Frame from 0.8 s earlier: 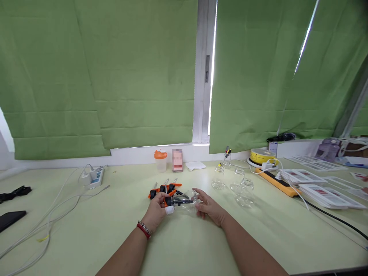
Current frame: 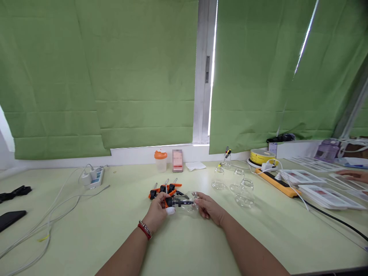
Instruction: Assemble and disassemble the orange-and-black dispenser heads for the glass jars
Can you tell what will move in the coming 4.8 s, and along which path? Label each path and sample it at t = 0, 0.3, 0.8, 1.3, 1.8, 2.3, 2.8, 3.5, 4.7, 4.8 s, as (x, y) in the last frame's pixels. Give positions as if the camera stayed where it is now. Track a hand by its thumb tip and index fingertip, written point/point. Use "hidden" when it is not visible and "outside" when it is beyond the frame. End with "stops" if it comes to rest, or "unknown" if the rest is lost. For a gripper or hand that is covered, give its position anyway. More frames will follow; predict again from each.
orange-and-black dispenser head: (174, 202) (174, 202) (175, 201) (198, 179) (203, 175) (205, 170) stops
clear glass jar: (188, 205) (188, 205) (190, 203) (202, 191) (202, 186) (204, 182) (206, 180) stops
orange-and-black dispenser head: hidden hidden hidden (175, 189) (175, 189) (175, 189) (175, 189) (179, 185) (167, 203) (167, 203)
clear glass jar: (246, 193) (246, 193) (246, 193) (246, 193) (246, 193) (246, 193) (246, 193) (246, 193) (216, 190) (207, 192)
left hand: (177, 209)/(170, 199) (177, 209)/(170, 199) (178, 208)/(172, 196) (171, 205)/(169, 190) (167, 207)/(169, 195) (169, 208)/(171, 197) (170, 206)/(171, 197) (167, 193)/(167, 193) (163, 192)/(164, 194) (163, 192)/(164, 195)
right hand: (195, 199)/(191, 196) (195, 199)/(191, 196) (195, 202)/(193, 186) (199, 194)/(206, 185) (199, 188)/(207, 182) (202, 183)/(209, 184) (187, 194)/(188, 188) (193, 189)/(191, 191) (210, 184)/(218, 179) (202, 189)/(208, 180)

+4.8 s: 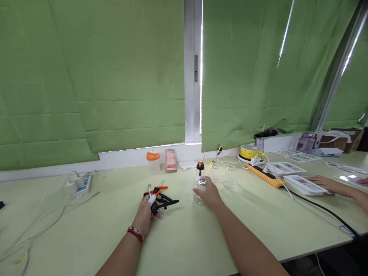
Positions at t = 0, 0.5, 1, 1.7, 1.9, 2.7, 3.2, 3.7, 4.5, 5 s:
orange-and-black dispenser head: (160, 205) (161, 205) (161, 206) (162, 207) (162, 207) (166, 209) stops
clear glass jar: (201, 190) (192, 195) (196, 191) (194, 200) (190, 202) (181, 207) stops
left hand: (156, 194)/(158, 198) (157, 194)/(158, 197) (157, 195)/(158, 197) (158, 195)/(159, 198) (159, 195)/(159, 199) (163, 196)/(164, 201) (163, 196)/(164, 201) (165, 196)/(167, 205) stops
right hand: (196, 188)/(201, 178) (193, 210)/(192, 192) (202, 201)/(201, 184) (200, 199)/(198, 188) (195, 201)/(193, 190) (186, 207)/(185, 195) (184, 210)/(184, 197) (185, 208)/(186, 195) (185, 210)/(185, 197) (186, 194)/(184, 201)

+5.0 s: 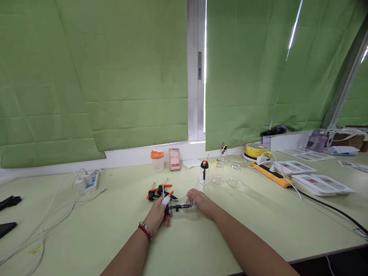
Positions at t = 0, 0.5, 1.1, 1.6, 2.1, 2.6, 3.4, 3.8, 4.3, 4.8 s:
right hand: (190, 192)/(188, 199) (195, 213)/(189, 190) (191, 200)/(189, 200) (193, 197)/(188, 192) (193, 196)/(189, 199) (195, 203)/(189, 190) (194, 191)/(187, 197) (194, 210)/(188, 193) (193, 192)/(185, 195) (194, 208)/(188, 191)

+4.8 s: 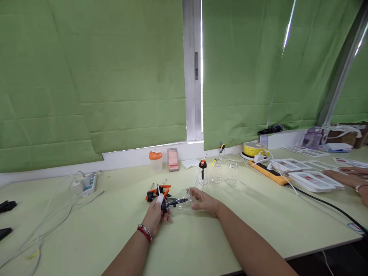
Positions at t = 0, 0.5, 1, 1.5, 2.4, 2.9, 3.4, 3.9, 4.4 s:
right hand: (192, 208)/(186, 191) (191, 196)/(187, 203) (192, 203)/(186, 192) (191, 196)/(186, 201) (193, 206)/(185, 194) unknown

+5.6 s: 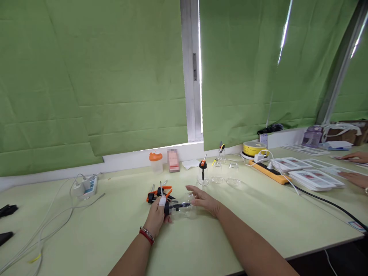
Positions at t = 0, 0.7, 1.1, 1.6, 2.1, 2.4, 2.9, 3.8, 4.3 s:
orange-and-black dispenser head: (172, 206) (183, 186) (191, 178) (193, 172) stops
clear glass jar: (186, 205) (193, 194) (192, 190) (192, 184) stops
orange-and-black dispenser head: (164, 192) (164, 192) (164, 192) (166, 195) (167, 194) (168, 194) (171, 197) (168, 201) (167, 203)
clear glass jar: (232, 174) (232, 174) (232, 174) (232, 174) (232, 174) (232, 174) (230, 175) (207, 183) (201, 189)
left hand: (167, 195)/(170, 203) (175, 203)/(175, 194) (162, 202)/(165, 190) (164, 207)/(169, 197) (164, 205)/(167, 194) (162, 206)/(168, 194) (169, 206)/(170, 191) (168, 209)/(169, 201) (166, 210)/(166, 204)
right hand: (192, 202)/(186, 190) (188, 199)/(192, 183) (188, 190)/(195, 185) (189, 183)/(198, 184) (204, 177)/(206, 180) (228, 176)/(237, 173) (227, 180)/(240, 176) (214, 196)/(213, 178) (211, 201)/(208, 182)

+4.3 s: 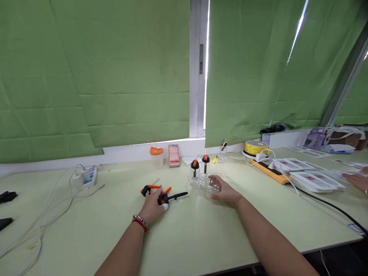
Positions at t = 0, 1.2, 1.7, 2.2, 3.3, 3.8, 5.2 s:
orange-and-black dispenser head: (168, 198) (176, 199) (177, 198) (178, 199) (175, 202) (177, 200) (180, 202)
clear glass jar: (208, 186) (193, 195) (193, 195) (192, 197) (189, 200) (190, 200) hidden
left hand: (166, 204)/(166, 199) (171, 206)/(172, 195) (174, 206)/(173, 196) (175, 203)/(172, 197) (171, 192)/(173, 190) (171, 192)/(173, 188) (175, 194)/(174, 190)
right hand: (212, 197)/(209, 179) (197, 203)/(196, 187) (197, 203)/(195, 187) (197, 204)/(194, 188) (192, 206)/(192, 190) (196, 191)/(191, 187) unknown

